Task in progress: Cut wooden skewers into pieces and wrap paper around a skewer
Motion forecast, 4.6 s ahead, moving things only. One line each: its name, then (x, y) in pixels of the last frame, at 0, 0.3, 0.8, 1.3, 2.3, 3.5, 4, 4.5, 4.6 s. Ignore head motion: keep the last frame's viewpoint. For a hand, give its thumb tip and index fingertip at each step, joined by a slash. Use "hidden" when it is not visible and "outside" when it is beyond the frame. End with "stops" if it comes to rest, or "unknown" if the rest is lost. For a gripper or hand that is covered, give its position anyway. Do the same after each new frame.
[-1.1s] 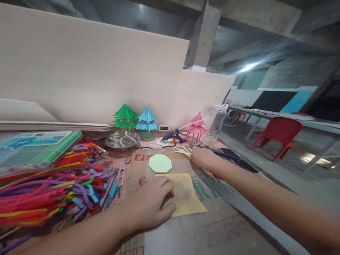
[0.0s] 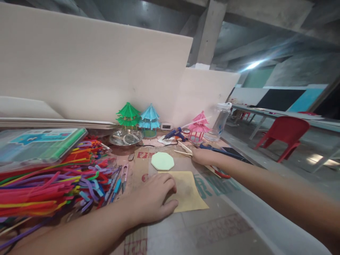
wooden skewer: hidden hidden hidden hidden hidden (188, 159) (190, 159) (190, 163) (191, 172)
bunch of wooden skewers: (187, 151) (184, 152) (179, 148) (174, 145) (145, 150) (152, 150) stops

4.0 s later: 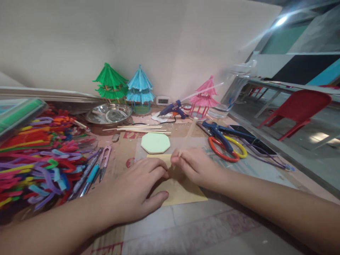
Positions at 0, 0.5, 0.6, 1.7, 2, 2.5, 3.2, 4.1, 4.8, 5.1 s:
wooden skewer: (185, 142) (185, 146) (185, 158) (182, 153) (182, 139) (181, 146) (180, 139) hidden (194, 136) (194, 136)
wooden skewer: hidden hidden hidden hidden hidden hidden hidden (140, 131) (133, 158) (145, 158)
left hand: (165, 193)/(169, 183) (164, 192)/(168, 183) (164, 192)/(168, 184) (164, 192)/(169, 182) (162, 185)/(167, 176) (162, 169)/(164, 173) (162, 171)/(163, 175) (158, 182)/(160, 178) (150, 159)/(153, 146) (148, 156)/(150, 166)
right hand: (171, 161)/(173, 173) (170, 166)/(171, 177) (169, 168)/(171, 180) (168, 167)/(171, 179) (171, 145)/(173, 153) (176, 153)/(173, 155) (174, 138)/(174, 154) (167, 131)/(165, 132) (166, 149)/(168, 152) (152, 175)/(155, 179)

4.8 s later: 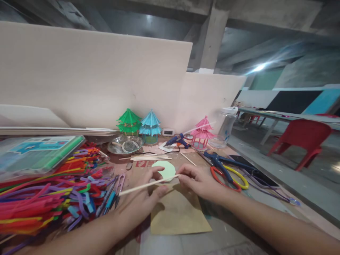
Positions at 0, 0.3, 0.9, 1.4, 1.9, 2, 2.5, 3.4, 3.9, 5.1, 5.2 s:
wooden skewer: (150, 184) (160, 184) (173, 181) (163, 197) (181, 213) (203, 159) (188, 171) (184, 181) (185, 179) (185, 176) (186, 174)
tan sandpaper sheet: (178, 210) (178, 210) (178, 210) (178, 210) (186, 222) (190, 213) (185, 210) (184, 216) stops
left hand: (164, 185)/(165, 174) (163, 182)/(164, 192) (168, 187)/(167, 194) (164, 183)/(163, 196) (172, 206)/(173, 209) (173, 222)/(177, 214) (170, 216)/(173, 202) stops
right hand: (176, 178)/(177, 180) (167, 199)/(169, 204) (170, 198)/(175, 203) (172, 194)/(163, 191) (176, 182)/(167, 180) (184, 165)/(180, 170) (177, 185)/(178, 194) (175, 193)/(174, 200) (176, 190)/(173, 195) (178, 184)/(177, 194) (177, 183)/(178, 192)

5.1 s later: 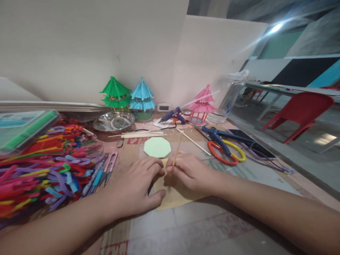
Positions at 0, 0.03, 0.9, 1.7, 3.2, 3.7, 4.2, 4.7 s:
wooden skewer: (177, 151) (177, 150) (183, 142) (179, 146) (177, 151) (179, 151) (177, 149) (176, 150)
left hand: (160, 191)/(161, 178) (160, 190)/(161, 178) (160, 188)/(161, 176) (160, 169)/(163, 174) (154, 173)/(158, 178) (161, 174)/(160, 174) (157, 170)/(160, 176) (159, 171)/(160, 177)
right hand: (168, 160)/(168, 169) (168, 159)/(169, 168) (177, 137)/(178, 147) (172, 148)/(171, 156) (169, 156)/(170, 164) (172, 150)/(172, 160) (169, 156)/(169, 164) (168, 158)/(168, 165)

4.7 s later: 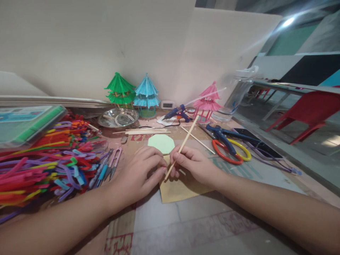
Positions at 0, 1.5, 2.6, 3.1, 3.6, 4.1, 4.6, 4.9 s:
wooden skewer: (182, 147) (187, 140) (178, 154) (177, 154) (176, 142) (176, 143) (180, 144) (179, 145)
left hand: (164, 167)/(164, 174) (166, 183)/(170, 166) (167, 186)/(168, 172) (166, 186)/(168, 171) (165, 186)/(168, 171) (166, 185)/(167, 170) (165, 165)/(169, 167) (167, 166)/(168, 169)
right hand: (173, 154)/(173, 162) (173, 151)/(177, 157) (170, 166)/(170, 174) (170, 163)/(170, 172) (170, 160)/(170, 168) (169, 160)/(169, 168) (175, 143)/(176, 148) (174, 147)/(174, 151)

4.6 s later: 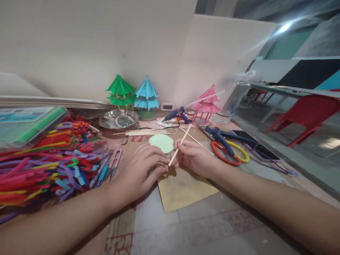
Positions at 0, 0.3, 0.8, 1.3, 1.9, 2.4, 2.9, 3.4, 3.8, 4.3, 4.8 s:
wooden skewer: (180, 145) (179, 147) (179, 146) (180, 145) (185, 140) (182, 148) (183, 142) (181, 147) (182, 136) (180, 146) (184, 139)
left hand: (166, 166)/(169, 168) (167, 166)/(168, 170) (169, 171)/(171, 172) (166, 169)/(169, 174) (163, 176)/(166, 166) (167, 182)/(166, 168) stops
right hand: (175, 145)/(176, 149) (174, 148)/(174, 152) (176, 147)/(175, 153) (176, 148)/(175, 152) (177, 151)/(177, 155) (174, 159)/(173, 165) (175, 153)/(177, 160) (174, 155)/(175, 161) (174, 152)/(176, 159) (173, 152)/(175, 159) (176, 148)/(178, 155)

